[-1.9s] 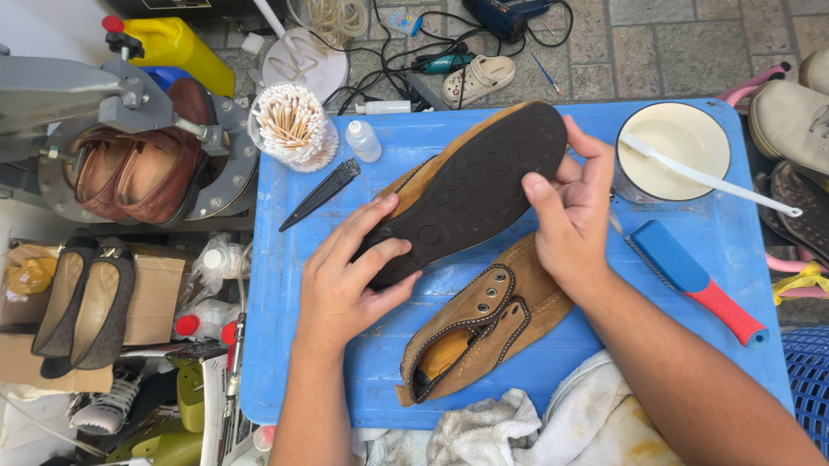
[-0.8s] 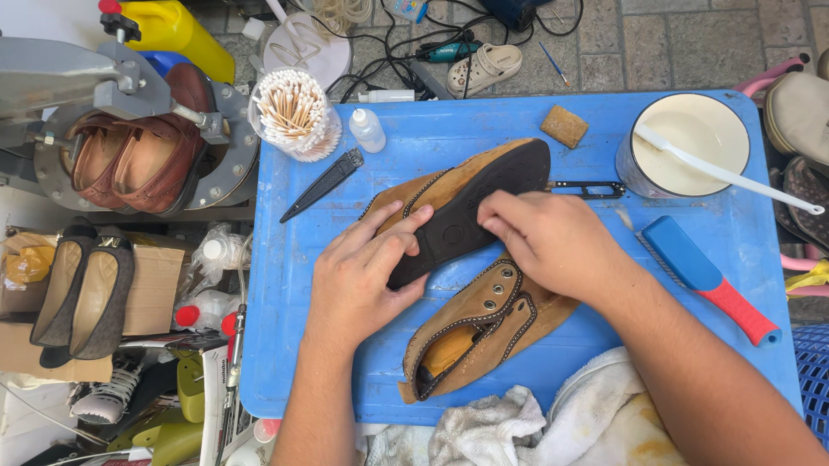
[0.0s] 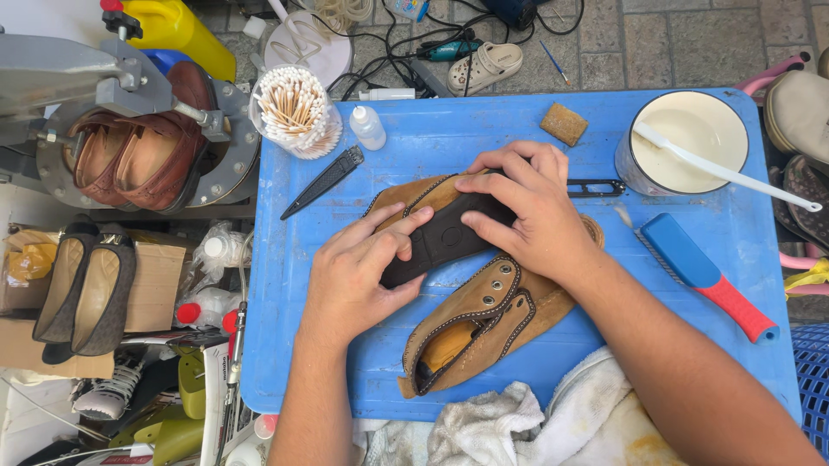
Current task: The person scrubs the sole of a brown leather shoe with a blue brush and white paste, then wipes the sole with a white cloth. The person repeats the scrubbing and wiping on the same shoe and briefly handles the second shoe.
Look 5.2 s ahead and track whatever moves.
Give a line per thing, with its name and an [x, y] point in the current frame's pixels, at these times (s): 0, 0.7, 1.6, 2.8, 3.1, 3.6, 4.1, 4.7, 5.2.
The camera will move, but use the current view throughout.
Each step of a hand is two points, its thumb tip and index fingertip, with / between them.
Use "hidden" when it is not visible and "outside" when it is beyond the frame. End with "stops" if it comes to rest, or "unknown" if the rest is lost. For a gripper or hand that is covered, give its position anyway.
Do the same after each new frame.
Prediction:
brown leather shoe: [451, 223] [448, 229] [445, 231] [393, 233] [377, 270] [313, 281] [317, 287] [314, 299] [286, 285]
brown leather shoe: [490, 317] [490, 317] [490, 317] [490, 317] [490, 317] [490, 317] [490, 317] [498, 318] [461, 311]
left hand: [418, 275]/[392, 259] [419, 277]/[393, 255] [423, 284]/[413, 228] [379, 304]/[337, 264] [338, 346]/[288, 255] [289, 351]/[298, 336] [302, 348]/[283, 345] [353, 361]/[313, 350] [309, 335]/[278, 309]
right hand: [468, 226]/[463, 188] [468, 237]/[466, 193] [466, 236]/[470, 191] [500, 202]/[478, 153] [475, 221]/[458, 205] [522, 233]/[513, 206] [547, 256]/[544, 218] [537, 255]/[552, 218] [534, 231]/[524, 216]

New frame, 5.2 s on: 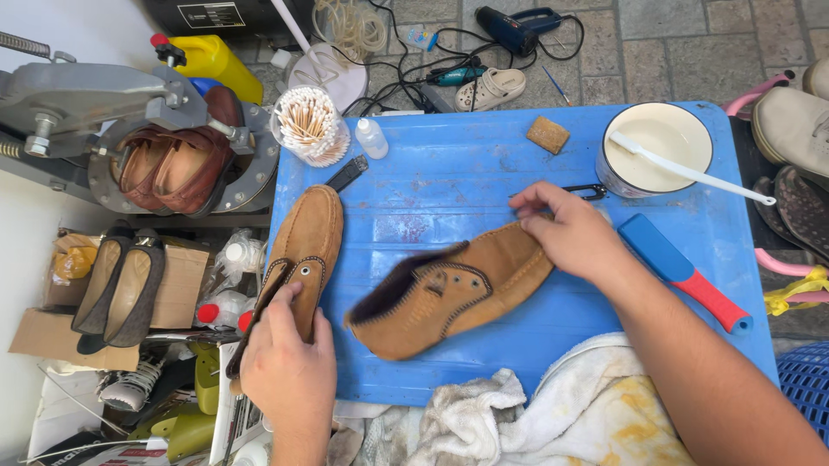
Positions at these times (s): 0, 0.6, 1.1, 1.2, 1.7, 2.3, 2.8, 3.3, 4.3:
brown leather shoe: [298, 265] [296, 290] stops
brown leather shoe: [451, 291] [448, 234] [442, 228] [439, 223] [446, 219] [445, 225] [444, 230] [448, 234] [453, 233]
blue brush with red handle: [680, 271] [680, 271] [680, 271] [680, 271] [680, 271] [680, 271] [676, 234] [722, 135] [743, 120]
left hand: [317, 311]/[291, 286] [424, 296]/[388, 252] [401, 243]/[384, 222] [402, 238]/[377, 226] [400, 251]/[380, 232] [431, 284]/[381, 242] [428, 289]/[379, 251] [425, 297]/[382, 252] [478, 268]/[436, 181]
right hand: [520, 223]/[513, 210] [525, 189]/[511, 167] [666, 157]/[679, 129] [675, 162]/[690, 131] [663, 168]/[665, 143] [694, 241]/[725, 213] [672, 281]/[675, 242] [681, 180]/[710, 144] [694, 159]/[724, 131]

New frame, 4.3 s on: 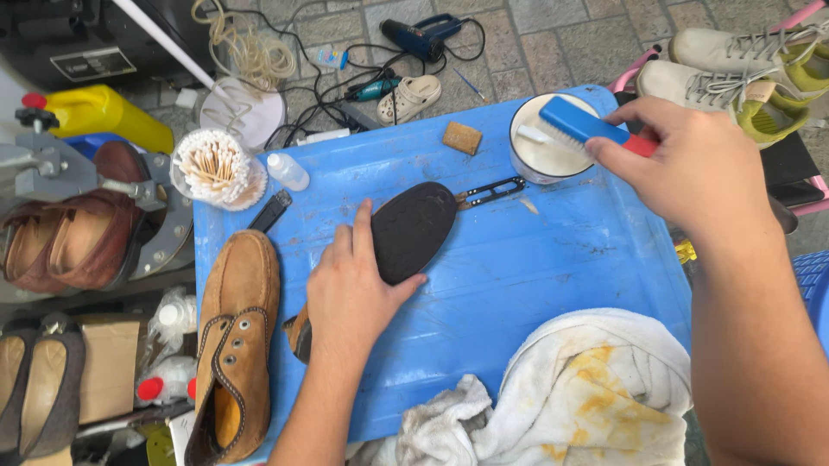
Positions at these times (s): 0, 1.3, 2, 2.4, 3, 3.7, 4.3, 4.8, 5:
brown leather shoe: [389, 252] [387, 251] [372, 269] stops
blue brush with red handle: [596, 131] [462, 228] [471, 217] [479, 207] [465, 225] [485, 194] [470, 225] [473, 213] [458, 219]
left hand: [422, 281]/[365, 202] [434, 279]/[382, 203] [442, 251]/[413, 189] [440, 250]/[410, 188] [439, 245]/[410, 186] [430, 252]/[398, 189] stops
right hand: [597, 148]/[618, 120] [464, 250]/[477, 220] [471, 239]/[487, 210] [471, 238]/[487, 207] [466, 245]/[481, 213] [488, 221]/[504, 191] [472, 253]/[483, 215] [470, 241]/[484, 203] [462, 241]/[475, 203]

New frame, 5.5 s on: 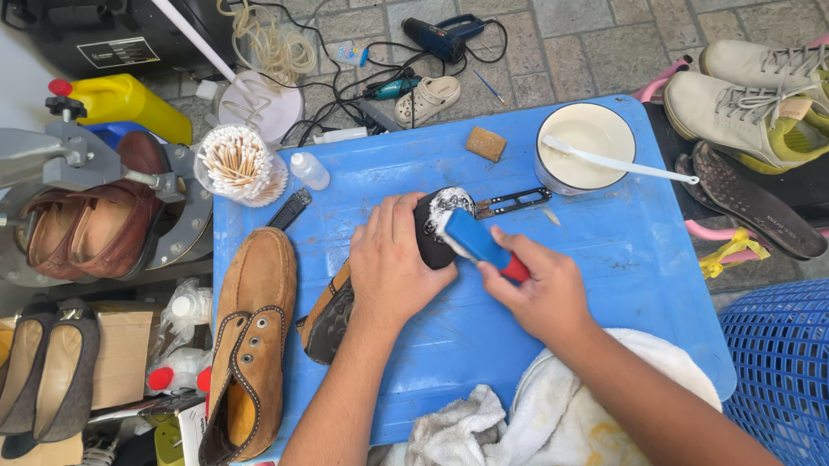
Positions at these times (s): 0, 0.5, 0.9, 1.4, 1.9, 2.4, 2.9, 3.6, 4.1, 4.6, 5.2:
brown leather shoe: [385, 274] [385, 272] [383, 274] [380, 273] [380, 274] [378, 274] [378, 272] [382, 262] [399, 260] stops
blue brush with red handle: [482, 243] [493, 214] [488, 208] [485, 213] [455, 248] [472, 227] [482, 217] [477, 222] [461, 230] [472, 218] [480, 216]
left hand: [449, 259]/[419, 196] [448, 259]/[420, 194] [448, 260]/[422, 195] [444, 260]/[418, 195] [454, 265]/[416, 193] [443, 257]/[416, 194] [451, 280]/[399, 183] [428, 299]/[355, 244] [435, 294]/[377, 245] [434, 291]/[379, 256] [430, 298]/[355, 216]
right hand: [481, 263]/[495, 228] [490, 237]/[507, 211] [485, 234]/[499, 209] [480, 243]/[493, 216] [460, 266]/[473, 231] [477, 247]/[495, 216] [477, 241]/[497, 215] [474, 246]/[493, 221] [463, 253]/[480, 221] [475, 237]/[492, 213] [480, 236]/[496, 211]

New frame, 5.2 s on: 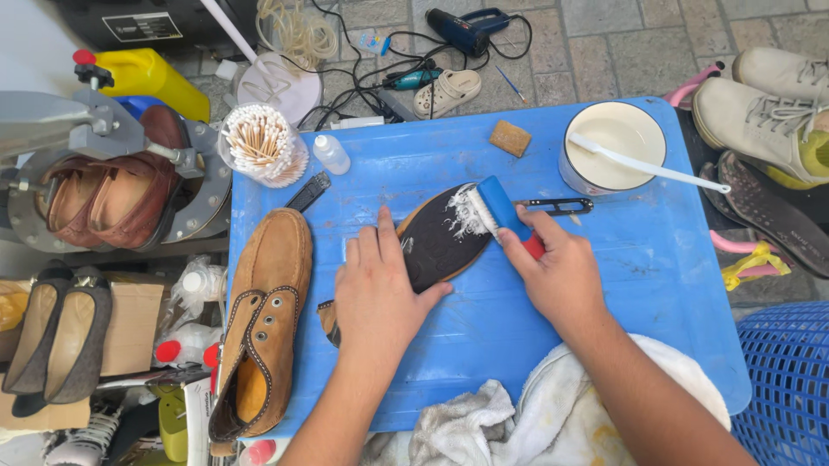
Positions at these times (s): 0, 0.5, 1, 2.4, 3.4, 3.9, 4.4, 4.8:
blue brush with red handle: [504, 214] [512, 209] [480, 231] [485, 224] [490, 201] [490, 212] [498, 225] [516, 206]
left hand: [449, 293]/[380, 207] [435, 300]/[383, 229] [433, 301]/[383, 234] [430, 300]/[382, 232] [432, 299]/[384, 233] [434, 297]/[384, 235] [433, 298]/[381, 226] [434, 298]/[383, 227]
right hand: [502, 234]/[520, 210] [508, 233]/[524, 211] [489, 251]/[503, 219] [483, 251]/[499, 222] [485, 232]/[503, 206] [494, 231]/[510, 203] [499, 247]/[517, 216] [511, 228]/[533, 204]

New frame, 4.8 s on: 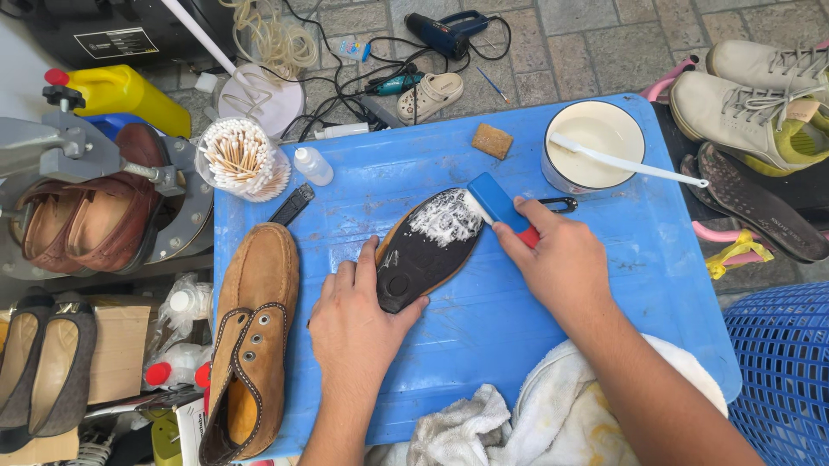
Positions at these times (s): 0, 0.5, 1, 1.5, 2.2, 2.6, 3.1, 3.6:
blue brush with red handle: [500, 207] [475, 222] [471, 231] [469, 231] [447, 253] [493, 218] [438, 267] [442, 263]
left hand: [422, 303]/[368, 234] [423, 303]/[370, 234] [423, 308]/[364, 226] [425, 308]/[362, 225] [425, 309]/[362, 227] [411, 331]/[368, 258] [397, 341]/[344, 290] [395, 342]/[344, 292]
right hand: [496, 230]/[518, 204] [481, 245]/[497, 211] [474, 259]/[491, 224] [470, 255]/[489, 221] [454, 272]/[471, 234] [487, 242]/[508, 214] [446, 288]/[461, 249] [449, 289]/[462, 250]

